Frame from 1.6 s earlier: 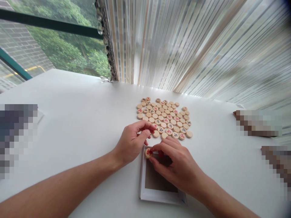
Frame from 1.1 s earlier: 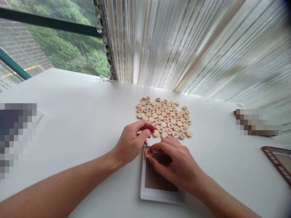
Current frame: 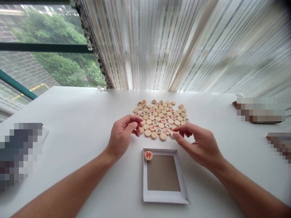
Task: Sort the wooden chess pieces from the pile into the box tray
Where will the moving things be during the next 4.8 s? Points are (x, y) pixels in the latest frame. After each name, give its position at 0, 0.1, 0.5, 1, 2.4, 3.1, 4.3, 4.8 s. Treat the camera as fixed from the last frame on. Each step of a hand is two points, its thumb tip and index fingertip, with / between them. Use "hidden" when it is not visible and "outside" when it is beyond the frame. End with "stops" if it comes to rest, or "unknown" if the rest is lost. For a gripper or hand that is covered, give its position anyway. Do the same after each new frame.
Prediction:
wooden chess piece with black 士 character: (161, 102) (161, 102) (161, 102) (161, 102) hidden (168, 109) (156, 126) (156, 128)
left hand: (139, 123)/(143, 122) (139, 123)/(143, 122) (142, 125)/(145, 125) (143, 125)/(145, 125) (129, 116)/(134, 117) (142, 113)/(145, 114) (160, 127)/(158, 126) (159, 130)/(159, 128)

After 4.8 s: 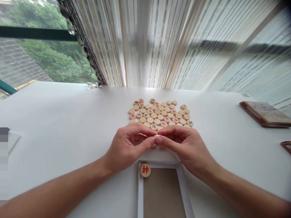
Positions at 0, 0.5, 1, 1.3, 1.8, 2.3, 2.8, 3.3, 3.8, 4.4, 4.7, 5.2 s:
wooden chess piece with black 士 character: (156, 138) (157, 135) (157, 134) (160, 136) (161, 139) (159, 137) (157, 132) (158, 133) (159, 135) (160, 141) stops
left hand: (160, 140)/(159, 137) (159, 136)/(161, 129) (159, 138)/(161, 127) (160, 143)/(165, 130) (161, 147)/(169, 134) (161, 145)/(165, 132) (159, 138)/(157, 128) (159, 139)/(158, 128) (160, 145)/(160, 129) (160, 147)/(163, 135) (162, 148)/(163, 135) (159, 148)/(161, 136)
right hand: (154, 144)/(157, 136) (158, 133)/(153, 129) (157, 136)/(154, 130) (155, 145)/(156, 134) (154, 146)/(158, 145) (155, 146)/(154, 140) (157, 141)/(157, 129) (156, 139)/(154, 129) (157, 136)/(157, 142) (152, 147)/(158, 145) (157, 138)/(161, 148) (154, 144)/(160, 149)

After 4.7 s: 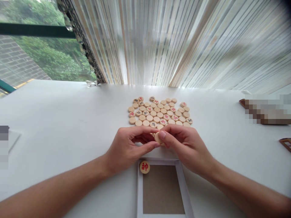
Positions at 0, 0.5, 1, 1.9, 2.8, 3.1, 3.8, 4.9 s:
wooden chess piece with black 士 character: (159, 137) (159, 138) (159, 135) (165, 147) (156, 169) stops
left hand: (160, 145)/(162, 132) (158, 145)/(160, 133) (157, 141)/(159, 133) (149, 141)/(158, 138) (148, 138)/(155, 136) (148, 138)/(155, 137) (148, 138)/(155, 137) (143, 132)/(150, 134)
right hand: (156, 134)/(159, 145) (153, 141)/(159, 146) (155, 139)/(156, 142) (166, 154)/(166, 150) (162, 172)/(162, 175) (161, 169)/(163, 174) (164, 172)/(166, 178) (194, 109)/(197, 116)

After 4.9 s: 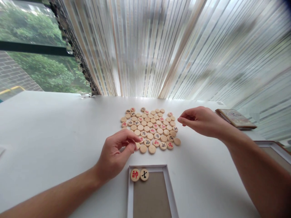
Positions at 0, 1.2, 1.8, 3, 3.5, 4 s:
wooden chess piece with black 士 character: (175, 129) (175, 129) (175, 129) (174, 130) (155, 140) (146, 147)
left hand: (134, 142)/(140, 143) (135, 144)/(140, 144) (135, 144)/(141, 144) (135, 144)/(141, 145) (141, 147)/(144, 145) (148, 149)/(147, 144)
right hand: (178, 119)/(181, 125) (174, 128)/(178, 131) (174, 129)/(177, 131) (173, 131)/(178, 131) (152, 140)/(152, 139) (145, 153)/(141, 148)

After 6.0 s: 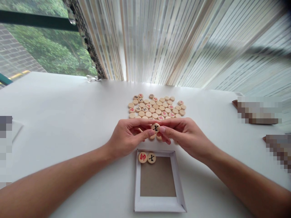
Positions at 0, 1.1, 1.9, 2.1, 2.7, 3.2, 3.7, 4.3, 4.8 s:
left hand: (159, 135)/(159, 123) (155, 138)/(165, 128) (154, 133)/(162, 127) (153, 135)/(163, 128) (155, 138)/(162, 128) (155, 134)/(154, 120) (157, 138)/(156, 122) (158, 134)/(159, 123) (158, 138)/(159, 122)
right hand: (157, 130)/(150, 127) (152, 140)/(156, 136) (151, 139)/(156, 135) (151, 143)/(155, 137) (153, 137)/(155, 139) (155, 138)/(155, 129) (156, 138)/(157, 128) (155, 136)/(153, 125) (155, 133)/(156, 138)

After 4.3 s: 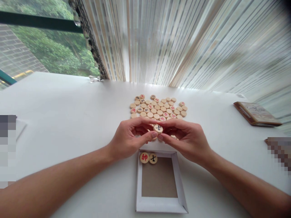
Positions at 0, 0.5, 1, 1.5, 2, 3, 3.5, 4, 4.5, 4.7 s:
wooden chess piece with black 士 character: (158, 128) (159, 130) (159, 133) (160, 134) (160, 135) (158, 132) (159, 134) (161, 136) (160, 144) (159, 149)
left hand: (160, 135)/(161, 124) (160, 139)/(161, 123) (161, 141)/(163, 129) (162, 143)/(164, 132) (159, 141)/(161, 131) (160, 138)/(160, 130) (156, 136)/(160, 134) (155, 138)/(159, 135) (149, 130)/(154, 129) (150, 130)/(155, 129)
right hand: (157, 136)/(155, 126) (158, 134)/(158, 139) (153, 140)/(158, 141) (157, 133)/(164, 144) (154, 139)/(163, 144) (159, 131)/(163, 144) (155, 140)/(154, 134) (161, 142)/(158, 137) (161, 150)/(162, 146) (160, 154)/(159, 150)

